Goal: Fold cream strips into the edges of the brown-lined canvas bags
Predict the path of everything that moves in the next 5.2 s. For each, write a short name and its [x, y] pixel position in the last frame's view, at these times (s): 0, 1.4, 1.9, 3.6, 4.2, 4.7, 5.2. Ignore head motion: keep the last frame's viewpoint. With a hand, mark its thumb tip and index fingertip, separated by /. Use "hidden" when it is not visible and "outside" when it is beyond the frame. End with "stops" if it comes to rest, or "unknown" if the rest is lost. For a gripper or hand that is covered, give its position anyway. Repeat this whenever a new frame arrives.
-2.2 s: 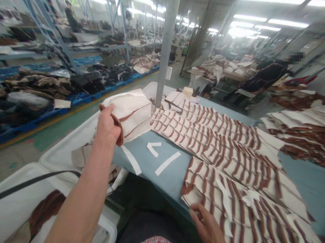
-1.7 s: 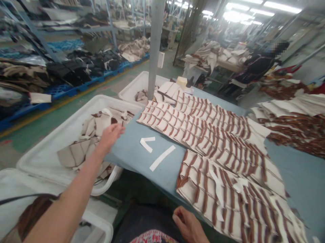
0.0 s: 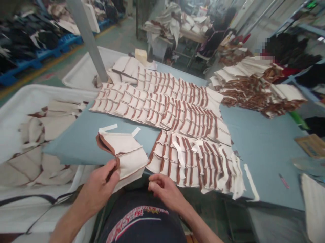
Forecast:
brown-lined canvas bag: [124, 157] outside outside [115, 221] [124, 215] [132, 209] outside
cream fabric strip: [179, 152] [179, 152] [179, 152] [179, 152] [176, 143] [164, 150] [126, 208]
left hand: [119, 171]/[116, 179] [101, 225]/[107, 231] outside unknown
right hand: [150, 179]/[151, 178] [120, 214]/[121, 219] outside/[101, 232] [111, 233]/[128, 217] [173, 145]/[176, 141] [163, 149]/[163, 156] [112, 222]/[127, 227]

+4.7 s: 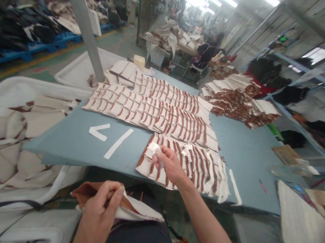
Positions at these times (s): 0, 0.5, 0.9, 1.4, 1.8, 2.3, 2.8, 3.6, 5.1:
brown-lined canvas bag: [119, 203] [101, 237] outside outside outside outside outside outside outside
cream fabric strip: [155, 151] [112, 204] [95, 215] [101, 210] [98, 240] [85, 222] [85, 223] [85, 230] outside
left hand: [122, 187]/[122, 192] [102, 206]/[101, 217] [80, 216]/[86, 225] outside [61, 234]/outside [67, 216]/[71, 240] [65, 219]/[70, 241] [72, 231]/[74, 239] outside
right hand: [154, 148]/[153, 156] [99, 212]/[113, 220] [76, 219]/[94, 221] [92, 210]/[105, 216] outside/[97, 238] [68, 230]/[90, 228] [71, 227]/[92, 224] [50, 237]/[93, 225] outside

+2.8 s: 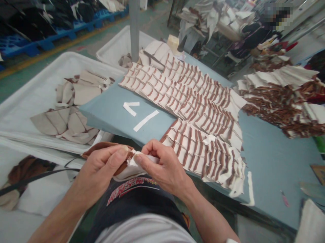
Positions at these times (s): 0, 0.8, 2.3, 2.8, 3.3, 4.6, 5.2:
brown-lined canvas bag: [124, 166] [122, 163] [131, 182] [135, 186] [139, 176] [157, 192] [162, 217]
cream fabric strip: [136, 161] [134, 167] hidden [125, 203] hidden hidden hidden
left hand: [129, 150]/[127, 168] [131, 161]/[132, 166] [113, 174]/[126, 171] [117, 172]/[130, 173] [131, 165]/[124, 189] [170, 212]/[139, 212] [137, 184]/[134, 209]
right hand: [133, 156]/[143, 161] [126, 155]/[142, 163] [114, 195]/[135, 179] [120, 178]/[138, 176] [136, 177]/[148, 178] [144, 206]/[163, 203] [184, 184]/[181, 182]

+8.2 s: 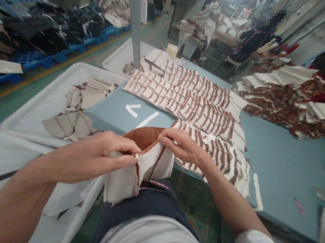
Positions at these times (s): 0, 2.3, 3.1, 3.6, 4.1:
brown-lined canvas bag: [140, 165] [146, 164] [144, 163] [135, 151] [133, 164]
left hand: [135, 152]/[137, 158] [135, 150]/[145, 145] [143, 141]/[136, 158] [117, 111]/[122, 142] [133, 149]/[129, 154]
right hand: [160, 139]/[160, 147] [145, 146]/[157, 156] [149, 148]/[155, 153] [160, 132]/[161, 141] [145, 136]/[149, 142]

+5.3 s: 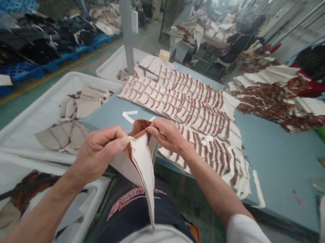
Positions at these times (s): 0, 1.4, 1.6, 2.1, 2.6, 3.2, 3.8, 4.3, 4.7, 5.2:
brown-lined canvas bag: [138, 159] [132, 169] [134, 167] [126, 143] [136, 155] [139, 157] [126, 161] [129, 159] [151, 154] [145, 157]
cream fabric strip: [152, 119] [152, 119] [152, 119] [152, 119] [152, 119] [152, 119] [144, 123] [150, 123] [150, 128] [156, 141]
left hand: [129, 139]/[120, 156] [128, 160]/[127, 169] [130, 150]/[120, 167] [125, 137]/[126, 152] [143, 153]/[145, 160] [139, 151]/[137, 163] [124, 165]/[128, 169] [129, 146]/[130, 149] [147, 142]/[153, 141] [154, 145]/[159, 151]
right hand: [145, 127]/[151, 135] [128, 166]/[132, 163] [127, 156]/[134, 156] [129, 143]/[122, 137] [144, 158]/[150, 162] [139, 155]/[144, 159] [138, 131]/[141, 128] [154, 122]/[154, 127] [164, 129]/[163, 137] [171, 139]/[167, 147]

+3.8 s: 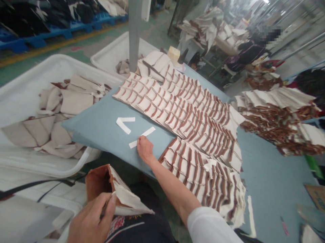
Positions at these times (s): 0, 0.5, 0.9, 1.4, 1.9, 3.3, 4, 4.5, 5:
brown-lined canvas bag: [114, 194] [118, 194] [149, 196] [142, 218] [140, 233] outside [122, 241] outside outside
cream fabric strip: [142, 137] [150, 145] [154, 180] [163, 219] outside outside outside outside outside
left hand: [111, 202]/[116, 204] [120, 176]/[122, 175] [147, 185]/[152, 170] [157, 201]/[161, 201] [157, 238]/outside outside/[130, 235] outside [123, 241]/outside [115, 235]/outside
right hand: [134, 142]/[138, 139] [155, 139]/[154, 144] [170, 167]/[166, 172] [179, 184]/[171, 188] outside [178, 237]/[164, 223] [144, 232]/[145, 228] outside outside

